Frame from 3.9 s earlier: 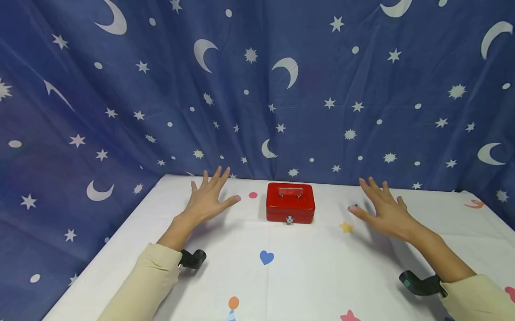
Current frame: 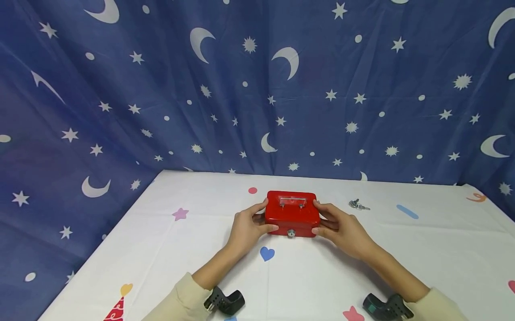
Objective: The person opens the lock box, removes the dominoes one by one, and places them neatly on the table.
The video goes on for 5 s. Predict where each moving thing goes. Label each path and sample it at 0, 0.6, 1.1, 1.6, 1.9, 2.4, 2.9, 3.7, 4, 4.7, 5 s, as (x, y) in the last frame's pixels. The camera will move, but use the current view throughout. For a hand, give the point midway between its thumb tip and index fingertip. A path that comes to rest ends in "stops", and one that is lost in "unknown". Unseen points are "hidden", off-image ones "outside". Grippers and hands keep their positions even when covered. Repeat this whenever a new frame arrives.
red metal lock box: (291, 213) (293, 219) (293, 222) (293, 222) (294, 222) (295, 221) (296, 221) stops
left hand: (271, 212) (271, 218) (270, 221) (268, 221) (268, 222) (269, 221) (270, 219) (271, 216) (271, 214) (271, 211) (272, 210)
right hand: (312, 218) (313, 223) (315, 227) (316, 226) (317, 225) (318, 224) (321, 222) (325, 218) (325, 215) (319, 221) (319, 223)

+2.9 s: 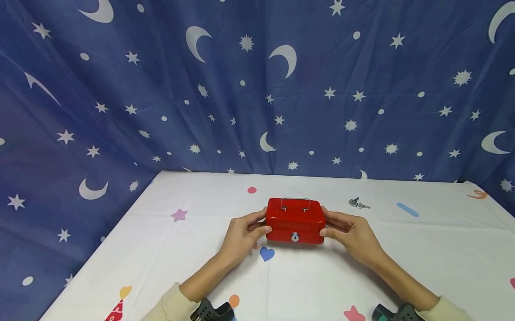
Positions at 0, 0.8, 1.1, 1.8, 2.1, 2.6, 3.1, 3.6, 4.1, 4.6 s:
left hand: (269, 219) (271, 216) (270, 214) (270, 211) (271, 210) (272, 207) (281, 215) (282, 213) (282, 209) (282, 208)
right hand: (320, 221) (324, 218) (324, 215) (318, 221) (319, 223) (317, 217) (317, 218) (316, 216) (315, 211) (320, 198)

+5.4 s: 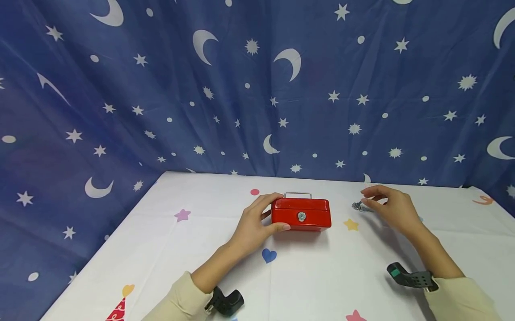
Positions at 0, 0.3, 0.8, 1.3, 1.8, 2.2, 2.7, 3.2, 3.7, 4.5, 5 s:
small silver keys on a ring: (360, 207) (359, 207) (359, 206) (359, 207) (357, 205) (360, 201) (360, 197) (361, 193) (357, 185) (341, 186) (328, 201)
right hand: (361, 197) (363, 207) (364, 208) (364, 210) (363, 204) (362, 197) (360, 189) (352, 186) (349, 177) (343, 186) (327, 200)

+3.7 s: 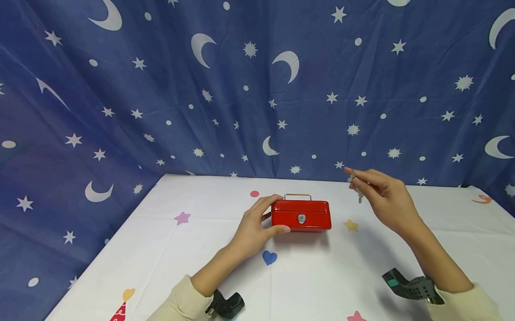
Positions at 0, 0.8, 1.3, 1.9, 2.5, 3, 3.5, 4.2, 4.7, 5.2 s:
small silver keys on a ring: (356, 186) (340, 188) (327, 203) (314, 222) (312, 219) (307, 221) (307, 221) (305, 223) stops
right hand: (348, 178) (342, 187) (326, 201) (309, 220) (303, 212) (299, 214) (299, 216) (300, 221) stops

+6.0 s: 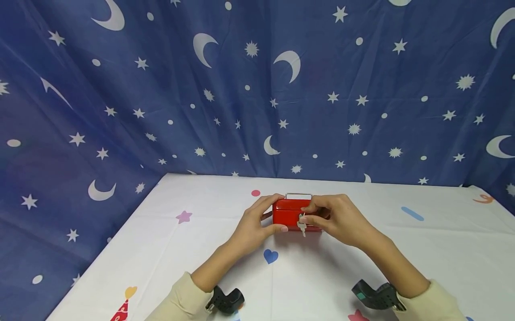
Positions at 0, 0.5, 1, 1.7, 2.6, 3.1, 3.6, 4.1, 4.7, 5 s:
small silver keys on a ring: (303, 224) (301, 223) (301, 223) (303, 222) (301, 234) (299, 233) (298, 241) stops
left hand: (285, 212) (286, 212) (285, 212) (286, 211) (280, 213) (278, 209) (279, 214) (277, 216) stops
right hand: (303, 221) (306, 222) (307, 222) (322, 215) (325, 224) (321, 220) (322, 226) (322, 228) (321, 224) (321, 224)

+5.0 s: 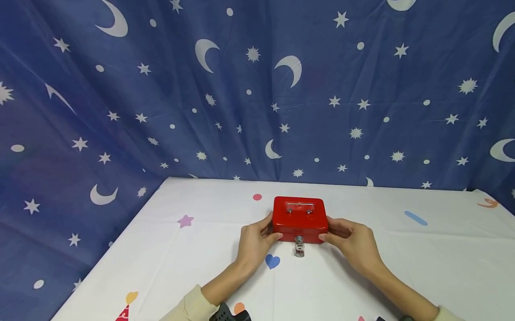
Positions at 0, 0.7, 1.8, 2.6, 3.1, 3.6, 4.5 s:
left hand: (276, 222) (276, 221) (277, 203) (278, 197) (276, 195) (277, 195) (278, 208)
right hand: (323, 229) (323, 226) (327, 203) (326, 197) (325, 193) (324, 190) (319, 200)

